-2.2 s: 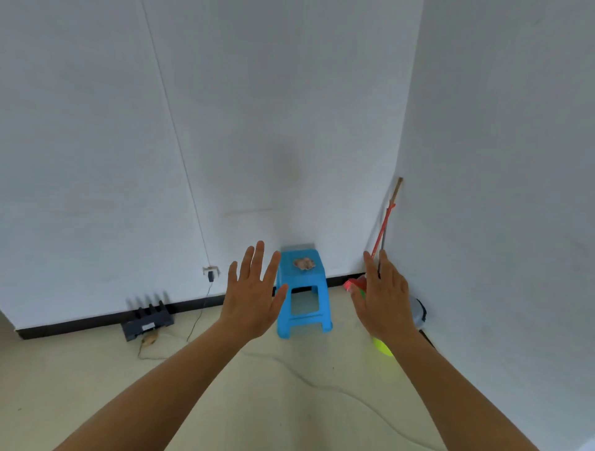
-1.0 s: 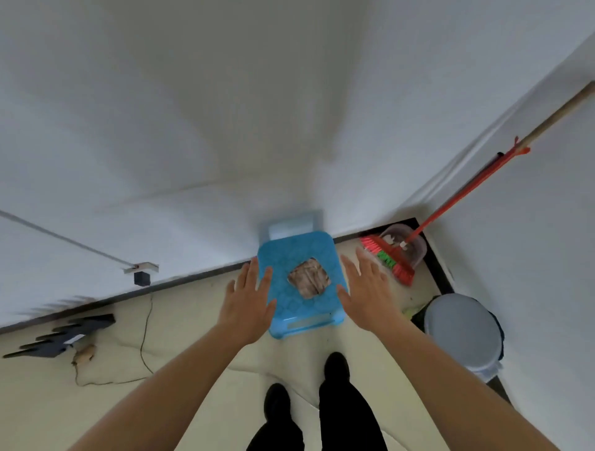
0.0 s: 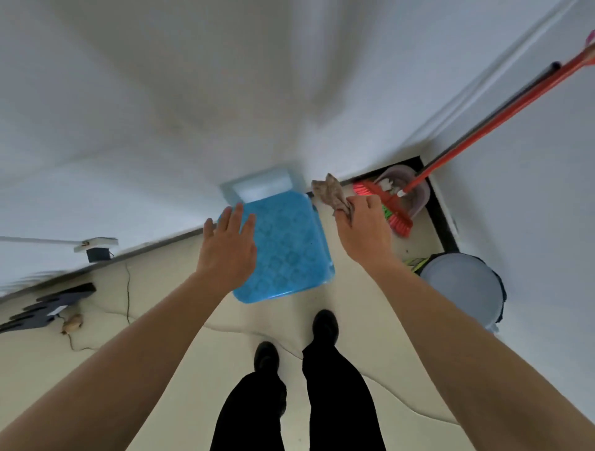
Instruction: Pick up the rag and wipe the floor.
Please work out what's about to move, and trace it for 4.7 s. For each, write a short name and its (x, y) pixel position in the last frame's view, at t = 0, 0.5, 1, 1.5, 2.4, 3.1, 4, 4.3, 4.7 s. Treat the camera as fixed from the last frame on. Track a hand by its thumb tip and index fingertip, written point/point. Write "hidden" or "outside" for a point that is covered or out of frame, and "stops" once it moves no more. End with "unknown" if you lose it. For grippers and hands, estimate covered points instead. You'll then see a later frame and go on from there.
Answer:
small brown-gray rag: (332, 193) outside hidden hidden hidden hidden hidden outside outside
left hand: (252, 240)/(249, 210) (479, 85)/outside unknown
right hand: (339, 209)/(347, 206) outside unknown

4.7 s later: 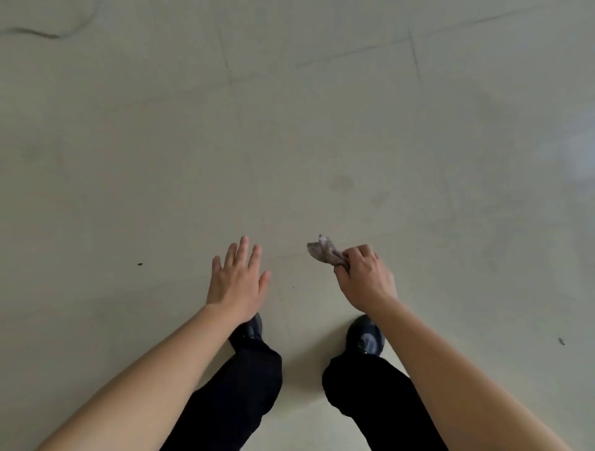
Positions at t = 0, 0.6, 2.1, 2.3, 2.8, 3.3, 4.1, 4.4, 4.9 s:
small brown-gray rag: (327, 252) (282, 234) (288, 220) (291, 214) (264, 202) (265, 176) (263, 164) (288, 115) (306, 75)
left hand: (268, 267)/(255, 241) (250, 223)/(247, 210) (244, 218)/(243, 202) (242, 210)/(239, 196) (236, 212)/(239, 197) (234, 209)/(238, 196) (233, 169)/(231, 152) (229, 152)/(226, 131) (227, 146)/(226, 127)
right hand: (342, 261)/(344, 258) (290, 252)/(286, 236) (292, 232)/(289, 223) (299, 222)/(290, 219) (277, 214)/(269, 210) (278, 192)/(267, 180) (280, 176)/(266, 171) (290, 135)/(286, 117) (305, 95)/(310, 83)

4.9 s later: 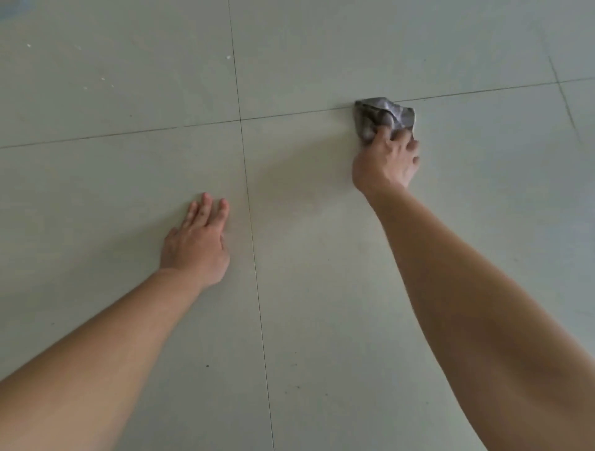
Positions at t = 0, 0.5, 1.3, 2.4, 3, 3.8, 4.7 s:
small brown-gray rag: (383, 119) (359, 102) (539, 217) (423, 133) (424, 105) (470, 220) (472, 304)
left hand: (217, 229)/(221, 195) (218, 228)/(220, 194) (260, 232)/(257, 193) (352, 210)/(336, 173) (349, 210)/(334, 173) (351, 215)/(338, 187) (376, 260)/(390, 228)
right hand: (377, 153)/(384, 133) (371, 134)/(361, 108) (522, 245)/(535, 229) (450, 154)/(433, 137) (436, 134)/(429, 113) (489, 267)/(483, 236) (500, 350)/(494, 328)

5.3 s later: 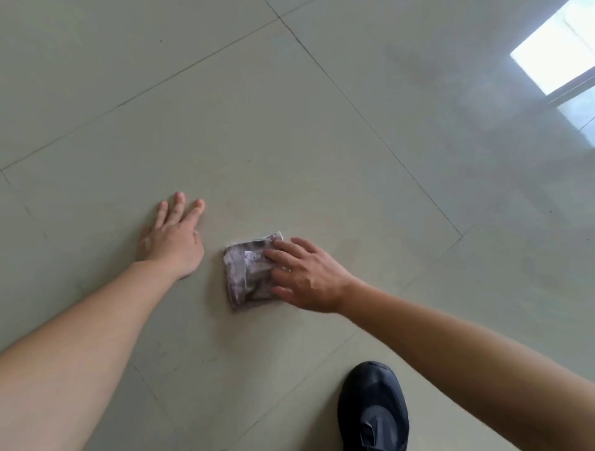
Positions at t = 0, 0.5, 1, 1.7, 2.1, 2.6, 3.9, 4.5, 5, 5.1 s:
small brown-gray rag: (254, 270) (354, 225) (460, 226) (337, 273) (195, 414) (300, 220) (464, 222) (431, 216) (474, 179) (452, 190)
left hand: (192, 230)/(197, 199) (190, 227)/(195, 197) (188, 226)/(193, 196) (130, 302)/(118, 275) (121, 333)/(121, 283) (119, 330)/(125, 281) (397, 342)/(386, 304) (406, 180)/(397, 138) (419, 157)/(405, 138) (411, 150)/(404, 136)
right hand: (276, 291)/(279, 279) (350, 261)/(355, 250) (456, 245)/(466, 226) (346, 289)/(354, 266) (233, 437)/(226, 429) (303, 257)/(308, 221) (486, 257)/(476, 230) (455, 246)/(430, 232) (487, 213)/(466, 192) (473, 221)/(449, 206)

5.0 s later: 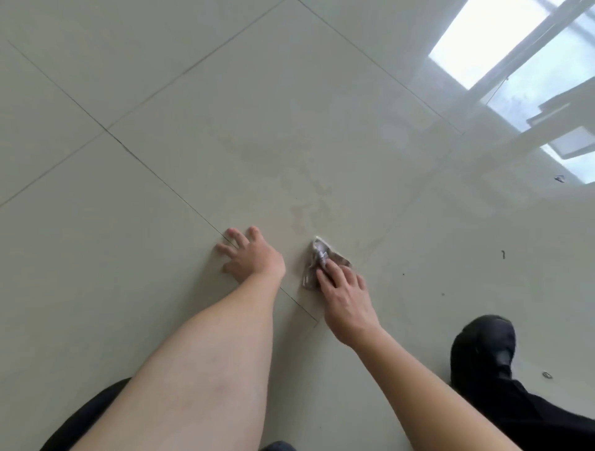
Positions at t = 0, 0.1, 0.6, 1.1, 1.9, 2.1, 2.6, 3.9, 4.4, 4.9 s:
small brown-gray rag: (322, 262) (303, 276) (264, 232) (337, 144) (275, 151) (207, 208) (191, 172) (107, 147) (291, 93) (267, 60)
left hand: (262, 252)/(252, 231) (253, 248)/(249, 230) (214, 240)/(212, 216) (192, 225)/(184, 205) (185, 251)/(181, 226) (176, 252)/(176, 231) (155, 236)/(133, 213) (157, 194)/(144, 175) (184, 167)/(161, 164) (260, 122)/(235, 107)
right hand: (332, 299)/(320, 273) (320, 310)/(306, 291) (287, 246)/(270, 231) (344, 165)/(342, 148) (286, 167)/(277, 155) (237, 216)/(210, 215) (216, 186)/(194, 173) (138, 154)/(114, 149) (308, 115)/(295, 93) (283, 78)/(269, 63)

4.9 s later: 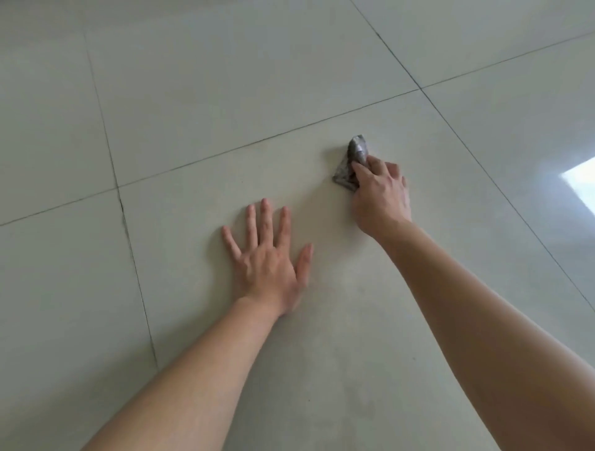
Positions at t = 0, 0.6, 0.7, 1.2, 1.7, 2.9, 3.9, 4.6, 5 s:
small brown-gray rag: (353, 162) (377, 116) (320, 146) (395, 133) (493, 154) (540, 260) (416, 424) outside outside
left hand: (307, 244)/(283, 209) (306, 242)/(280, 211) (306, 244)/(281, 213) (305, 243)/(280, 212) (306, 244)/(282, 210) (352, 337)/(338, 292) (364, 378)/(345, 328) (365, 381)/(344, 328) (363, 383)/(347, 329)
right hand: (367, 191)/(356, 164) (388, 145)/(382, 127) (339, 170)/(324, 150) (407, 164)/(398, 140) (495, 187)/(487, 166) (551, 308)/(534, 270) outside/(422, 431) outside outside

